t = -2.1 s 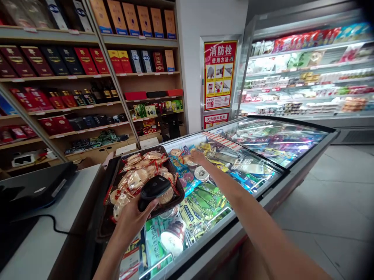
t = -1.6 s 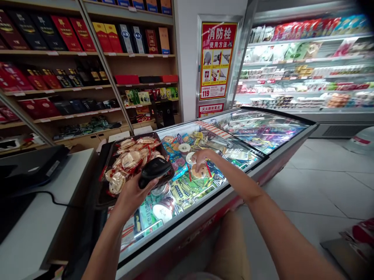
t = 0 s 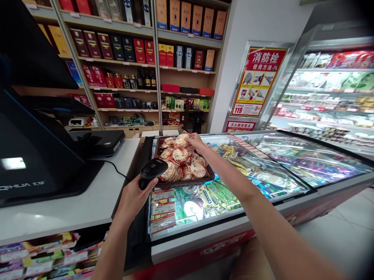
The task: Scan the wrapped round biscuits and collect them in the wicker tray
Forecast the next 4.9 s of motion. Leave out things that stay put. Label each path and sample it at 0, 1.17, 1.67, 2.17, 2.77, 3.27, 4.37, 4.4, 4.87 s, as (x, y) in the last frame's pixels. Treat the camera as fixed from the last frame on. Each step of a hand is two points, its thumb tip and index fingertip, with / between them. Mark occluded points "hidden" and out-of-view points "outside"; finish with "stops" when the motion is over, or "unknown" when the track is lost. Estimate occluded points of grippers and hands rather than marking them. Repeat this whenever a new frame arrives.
black handheld barcode scanner: (153, 170) (182, 141) (192, 144) (208, 159) (233, 173) (194, 170) (207, 197) stops
wrapped round biscuit pack: hidden hidden hidden (233, 165) (252, 171) (221, 158) (206, 157) stops
left hand: (156, 178)/(151, 182) (183, 149)/(177, 154) (192, 153)/(185, 155) (209, 168)/(199, 169) (233, 182)/(221, 181) (196, 180)/(187, 180) (203, 206)/(198, 197) (202, 206)/(198, 196) (203, 211)/(200, 194)

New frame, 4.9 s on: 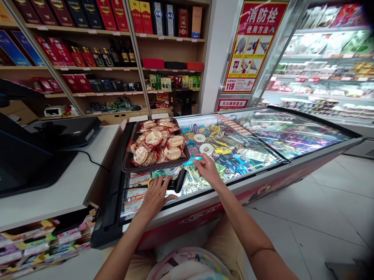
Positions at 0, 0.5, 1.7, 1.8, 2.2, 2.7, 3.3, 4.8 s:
black handheld barcode scanner: (177, 182) (176, 182) (176, 182) (176, 182) (176, 182) (178, 181) (174, 165) (154, 114)
wrapped round biscuit pack: (176, 141) (176, 141) (176, 141) (176, 141) (176, 141) (176, 141) (186, 125) (202, 128)
left hand: (176, 193)/(174, 178) (165, 163)/(146, 141) (149, 116)/(148, 139) (150, 104)/(151, 130) (154, 111)/(153, 132) (178, 183)/(171, 176) (169, 178)/(170, 166) (157, 121)/(153, 130)
right hand: (193, 160)/(194, 158) (177, 157)/(193, 130) (175, 114)/(177, 136) (173, 104)/(174, 128) (180, 109)/(179, 129) unknown

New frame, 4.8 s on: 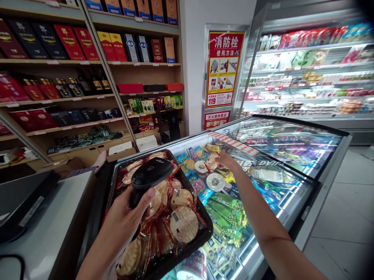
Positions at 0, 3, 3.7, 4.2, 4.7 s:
black handheld barcode scanner: (150, 176) (171, 183) (128, 176) (153, 183) (161, 182)
wrapped round biscuit pack: hidden (200, 166) (219, 175) hidden hidden
wrapped round biscuit pack: hidden hidden (172, 184) (184, 163) (192, 161)
left hand: (158, 189)/(151, 200) (171, 202)/(158, 212) (138, 193)/(129, 205) (158, 200)/(147, 209) (160, 199)/(150, 209)
right hand: (216, 160)/(217, 156) (197, 152)/(199, 151) (170, 174)/(179, 185) (189, 159)/(190, 156) (197, 155)/(195, 153)

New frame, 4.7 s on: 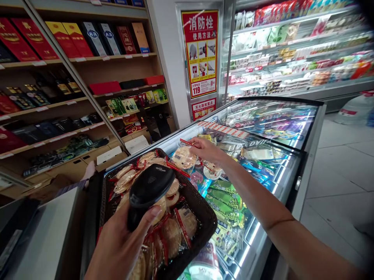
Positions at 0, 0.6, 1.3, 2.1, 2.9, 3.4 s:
black handheld barcode scanner: (151, 189) (114, 191) (140, 187) (97, 194) (121, 192) (145, 190)
wrapped round biscuit pack: (185, 157) (214, 173) stops
wrapped round biscuit pack: hidden (168, 190) (173, 156) (200, 152) hidden hidden
wrapped round biscuit pack: hidden hidden hidden hidden (160, 179) (176, 159)
left hand: (155, 208)/(145, 221) (126, 205)/(122, 215) (150, 207)/(142, 212) (112, 210)/(107, 222) (132, 213)/(129, 216) (152, 212)/(146, 209)
right hand: (189, 149)/(187, 148) (164, 182)/(169, 179) (173, 169)/(178, 144) (197, 151)/(200, 144) (170, 174)/(170, 172) (188, 151)/(184, 150)

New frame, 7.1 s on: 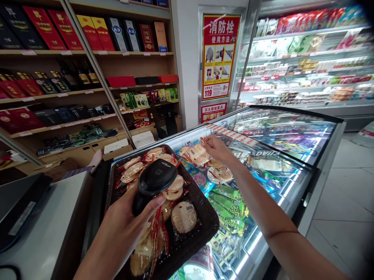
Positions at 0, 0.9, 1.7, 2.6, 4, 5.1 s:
black handheld barcode scanner: hidden (135, 177) (142, 178) (150, 179) (142, 178) (152, 181)
wrapped round biscuit pack: (176, 183) (176, 183) (173, 182) (184, 160) hidden hidden
wrapped round biscuit pack: (174, 194) (174, 194) (174, 194) (174, 194) (170, 197) (186, 166)
right hand: (202, 144)/(204, 144) (198, 157)/(201, 154) (184, 174)/(178, 177) (197, 152)/(192, 158) (175, 203)/(171, 187) (195, 160)/(198, 163)

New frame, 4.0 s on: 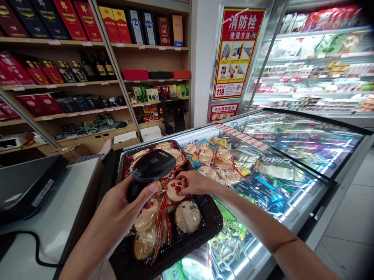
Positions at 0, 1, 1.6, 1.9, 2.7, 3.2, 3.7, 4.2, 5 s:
black handheld barcode scanner: (152, 168) (161, 172) (158, 170) (155, 169) (174, 185) (176, 186) (141, 166) (149, 169) (161, 176)
wrapped round biscuit pack: (176, 190) (200, 160) (211, 166) (210, 169) hidden hidden hidden hidden hidden
wrapped round biscuit pack: (188, 217) (188, 217) (188, 217) (187, 217) (194, 168) (195, 164) hidden hidden hidden
wrapped round biscuit pack: hidden hidden hidden hidden hidden hidden hidden (149, 218) (198, 161)
left hand: (160, 188)/(150, 195) (163, 195)/(155, 202) unknown
right hand: (179, 196)/(177, 181) (204, 157)/(207, 160) (221, 160)/(212, 161) (188, 221)/(180, 201) (188, 158)/(194, 167) (191, 154)/(201, 163) unknown

